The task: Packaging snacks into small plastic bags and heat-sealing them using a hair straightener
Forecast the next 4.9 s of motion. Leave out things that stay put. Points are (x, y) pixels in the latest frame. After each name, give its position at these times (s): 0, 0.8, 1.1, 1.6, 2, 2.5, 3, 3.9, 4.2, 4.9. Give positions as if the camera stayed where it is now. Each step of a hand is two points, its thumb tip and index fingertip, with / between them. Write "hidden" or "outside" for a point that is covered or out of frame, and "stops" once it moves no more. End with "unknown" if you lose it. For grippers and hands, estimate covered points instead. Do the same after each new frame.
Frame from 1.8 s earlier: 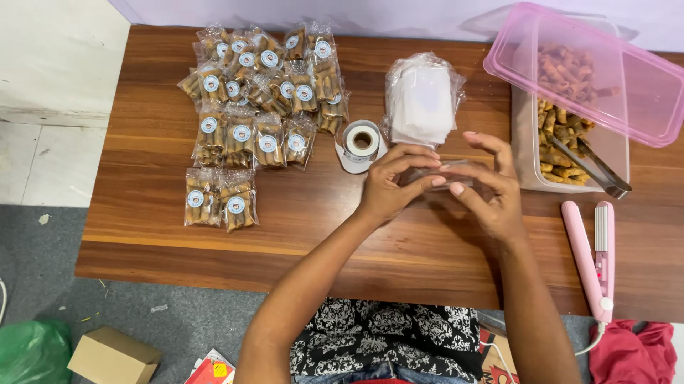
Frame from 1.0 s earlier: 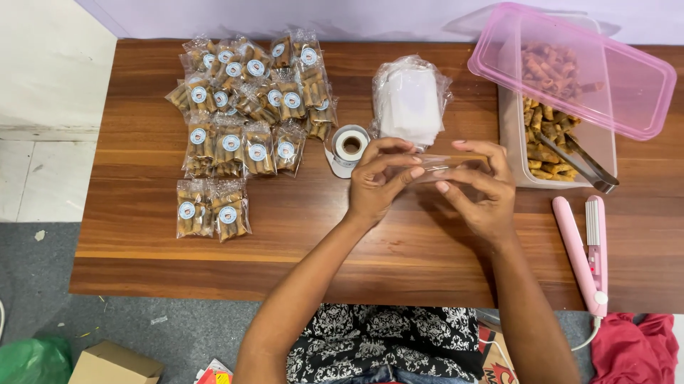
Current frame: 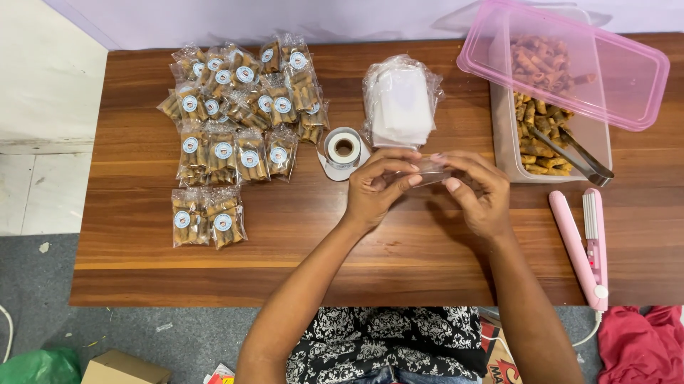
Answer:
small clear plastic bag: (420, 172) (415, 169) (418, 166) (431, 165) (468, 173) (476, 175) (478, 180) stops
metal tongs: (573, 156) (573, 156) (573, 156) (573, 156) (580, 150) (615, 147) (607, 148) (608, 145) (602, 137) (596, 141)
left hand: (422, 177)/(418, 167) (410, 167)/(405, 158) (412, 167)/(407, 159) (425, 169)/(420, 163) (462, 174)/(458, 171) (472, 176)/(468, 171) (473, 181)/(469, 176) stops
right hand: (445, 180)/(438, 162) (466, 173)/(452, 159) (467, 164)/(462, 152) (586, 154)/(621, 131) (581, 160)/(610, 148) (617, 159)/(635, 133) (611, 159)/(617, 132) (615, 156)/(627, 136) (606, 144)/(611, 120) (608, 156)/(622, 134)

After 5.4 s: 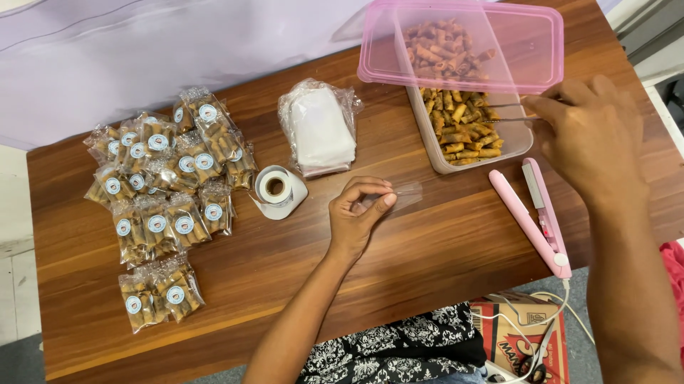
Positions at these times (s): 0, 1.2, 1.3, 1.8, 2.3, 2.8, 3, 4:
small clear plastic bag: (399, 196) (389, 209) (382, 216) (342, 229) (323, 227) (319, 226) (328, 220) (337, 213)
metal tongs: (519, 112) (480, 199) (469, 203) (397, 225) (357, 227) (366, 219) stops
fried snack roll: hidden (430, 201) (419, 207) (364, 226) (327, 229) (311, 229) (322, 222) (317, 221)
left hand: (395, 199)/(389, 194) (384, 211)/(380, 204) (378, 220)/(373, 210) (339, 232)/(332, 222) (329, 232)/(321, 217) (320, 228)/(313, 213) (312, 218)/(312, 194) (318, 210)/(310, 186)
right hand: (534, 121)/(527, 98) (495, 211)/(484, 188) (485, 220)/(468, 197) (414, 229)/(403, 217) (378, 223)/(368, 222) (389, 231)/(376, 206) (383, 227)/(376, 202) (370, 226)/(366, 206)

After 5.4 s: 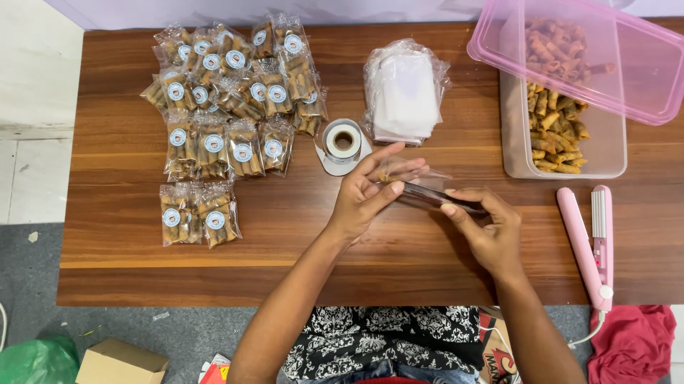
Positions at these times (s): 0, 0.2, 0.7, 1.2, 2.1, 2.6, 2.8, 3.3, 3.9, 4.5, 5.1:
small clear plastic bag: (413, 187) (415, 192) (419, 195) (418, 188) (411, 188) (418, 181) (417, 175) (409, 170) (426, 169) (438, 181) (437, 179)
metal tongs: (438, 198) (440, 200) (442, 197) (442, 196) (438, 200) (452, 196) (460, 190) (472, 190) (630, 188) (633, 156) (651, 165)
fried snack roll: (385, 178) (387, 184) (392, 190) (390, 191) (388, 189) (394, 185) (394, 182) (386, 174) (407, 174) (420, 183) (420, 181)
left hand: (406, 186)/(404, 143) (410, 190)/(411, 144) (395, 169)/(422, 169) (383, 185)/(397, 156) (384, 182)/(389, 154) (392, 180)/(399, 163) (391, 174)/(397, 160) (384, 168)/(387, 153) (398, 172)/(399, 164) (412, 179)/(415, 173) (411, 177)/(416, 171)
right hand: (445, 206)/(451, 197) (443, 206)/(447, 197) (454, 208)/(457, 200) (449, 204)/(450, 199) (445, 208)/(450, 202) (459, 204)/(468, 189) (467, 203)/(480, 182) (480, 208)/(496, 188) (635, 195)/(662, 184) (628, 172)/(635, 149) (653, 171)/(660, 158)

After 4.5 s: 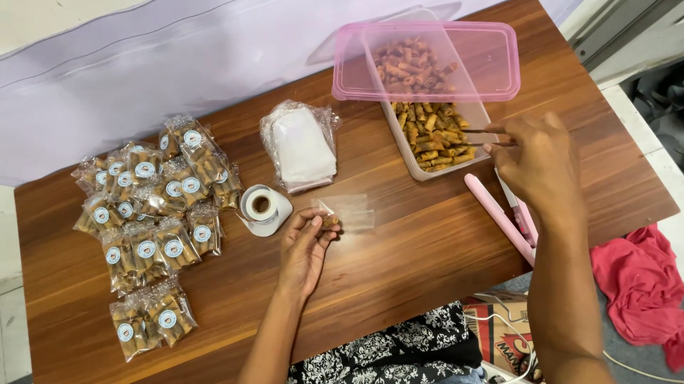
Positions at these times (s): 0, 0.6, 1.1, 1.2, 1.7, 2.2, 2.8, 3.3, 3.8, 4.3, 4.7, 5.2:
small clear plastic bag: (344, 213) (342, 211) (322, 218) (323, 218) (321, 215) (327, 216) (338, 219) (330, 215) (333, 214) (332, 223) (331, 219) (327, 218)
metal tongs: (489, 137) (499, 142) (445, 216) (425, 225) (414, 224) (410, 225) (364, 224) (368, 213) (373, 209) (362, 222) stops
fried snack roll: (329, 221) (329, 219) (308, 224) (307, 224) (303, 223) (307, 225) (317, 228) (315, 226) (319, 228) (312, 232) stops
fried snack roll: hidden (452, 137) (377, 212) (360, 225) (354, 223) (352, 225) (316, 226) (319, 213) (327, 212) (319, 221) stops
left hand: (320, 220)/(322, 213) (319, 218)/(323, 211) (296, 220)/(299, 215) (295, 220)/(297, 217) (292, 219)/(295, 214) (297, 219)/(301, 214) (311, 224)/(312, 217) (302, 219)/(306, 211) (306, 219)/(310, 215) (303, 218)/(308, 211) (304, 217)/(309, 211) (297, 216)/(305, 211)
right hand: (492, 151)/(489, 130) (503, 147)/(503, 135) (449, 220)/(450, 207) (430, 233)/(428, 215) (416, 231)/(414, 217) (414, 232)/(412, 219) (368, 232)/(363, 218) (370, 218)/(371, 209) (376, 216)/(379, 205) (365, 228)/(369, 221) (369, 222)/(373, 214) (370, 223)/(376, 214)

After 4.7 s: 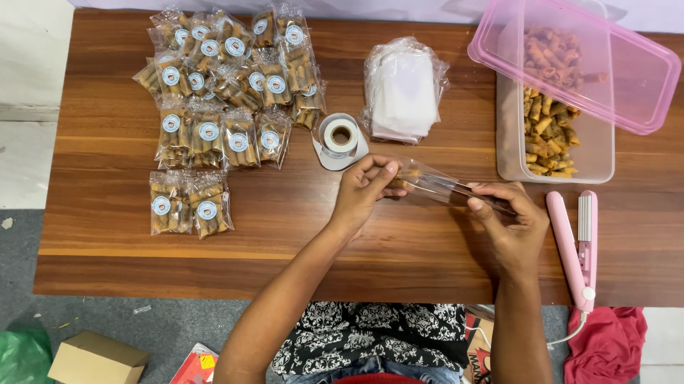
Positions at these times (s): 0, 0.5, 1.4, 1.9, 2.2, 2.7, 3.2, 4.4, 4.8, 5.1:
small clear plastic bag: (421, 180) (418, 177) (415, 177) (411, 169) (415, 171) (443, 163) (439, 168) (398, 175) (400, 183) (403, 183)
metal tongs: (462, 192) (458, 191) (464, 187) (496, 186) (585, 182) (640, 170) (619, 162) (501, 189) (481, 186) (471, 185)
fried snack roll: (397, 183) (395, 182) (396, 181) (398, 176) (401, 174) (429, 167) (427, 169) (380, 180) (386, 184) (390, 185)
fried snack roll: (409, 174) (407, 172) (402, 171) (406, 165) (409, 163) (438, 156) (435, 159) (389, 169) (389, 174) (393, 174)
fried snack roll: hidden hidden hidden hidden hidden hidden hidden (432, 187) (412, 184) (405, 180)
left hand: (395, 167)/(399, 163) (390, 163)/(395, 161) (397, 167)/(395, 158) (395, 161)/(391, 157) (399, 159)/(396, 157) (428, 154)/(424, 152) (425, 156)/(422, 152) (377, 166)/(373, 164) (380, 171)/(375, 165) (385, 172)/(380, 159)
right hand: (470, 198)/(477, 192) (472, 200)/(481, 192) (467, 203)/(489, 178) (510, 188)/(518, 178) (596, 184)/(612, 179) (626, 169)/(666, 171) (605, 160)/(635, 157) (502, 190)/(522, 180) (483, 186)/(503, 177) (476, 181)/(497, 173)

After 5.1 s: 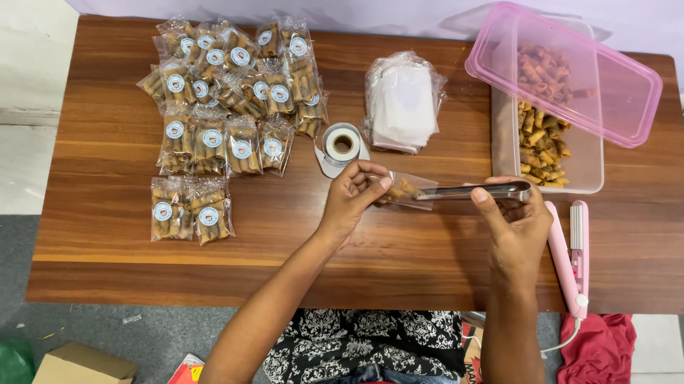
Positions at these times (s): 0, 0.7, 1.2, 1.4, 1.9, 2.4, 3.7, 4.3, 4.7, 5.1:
small clear plastic bag: (406, 191) (407, 190) (404, 191) (406, 184) (407, 181) (413, 184) (409, 181) (409, 182) (404, 178) (405, 177)
metal tongs: (472, 193) (468, 181) (472, 188) (474, 184) (469, 182) (462, 180) (456, 179) (457, 177) (489, 173) (494, 175)
fried snack roll: (408, 188) (407, 186) (401, 190) (402, 184) (392, 181) (399, 185) (394, 184) (395, 184) (393, 181) (400, 180)
left hand: (388, 180)/(384, 168) (399, 189)/(393, 170) (395, 187)/(390, 171) (396, 186)/(390, 170) (383, 169)/(390, 160) (391, 177)/(397, 163) (388, 175)/(398, 164) (391, 182)/(396, 167) (390, 179)/(394, 161) (394, 180)/(397, 166)
right hand: (478, 189)/(498, 182) (475, 177)/(491, 168) (471, 193)/(494, 181) (480, 185)/(497, 178) (482, 183)/(503, 177) (471, 179)/(492, 171) (464, 181)/(484, 170) (469, 176)/(486, 168) (507, 173)/(516, 161) (510, 178)/(523, 163)

